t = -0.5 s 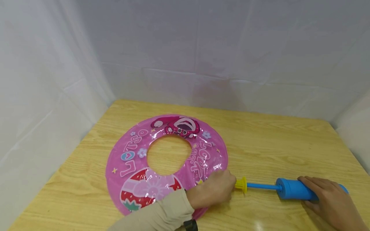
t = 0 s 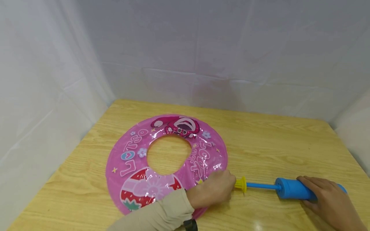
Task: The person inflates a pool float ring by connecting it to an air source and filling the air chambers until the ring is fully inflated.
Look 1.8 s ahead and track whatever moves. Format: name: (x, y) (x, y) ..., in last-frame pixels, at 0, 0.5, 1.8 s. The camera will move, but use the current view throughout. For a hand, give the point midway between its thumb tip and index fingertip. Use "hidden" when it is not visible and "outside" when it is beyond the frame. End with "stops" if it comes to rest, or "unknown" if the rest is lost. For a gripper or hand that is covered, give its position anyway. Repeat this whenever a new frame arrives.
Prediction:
right hand: (292, 191) (291, 189) (277, 184)

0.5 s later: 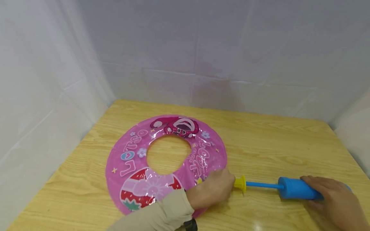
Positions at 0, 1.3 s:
blue hand air pump with yellow nozzle: (295, 189) (285, 185)
right hand: (290, 188) (276, 183)

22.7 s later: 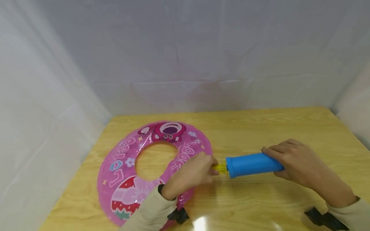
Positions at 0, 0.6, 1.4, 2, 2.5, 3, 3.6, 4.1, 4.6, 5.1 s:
blue hand air pump with yellow nozzle: (251, 165) (250, 167) (265, 167) (258, 165) (268, 173) (277, 156) (258, 162) (256, 160) (279, 162) (266, 161)
right hand: (262, 162) (257, 168) (285, 167) (273, 164) (280, 173) (294, 151) (269, 159) (265, 158) (300, 156) (286, 158)

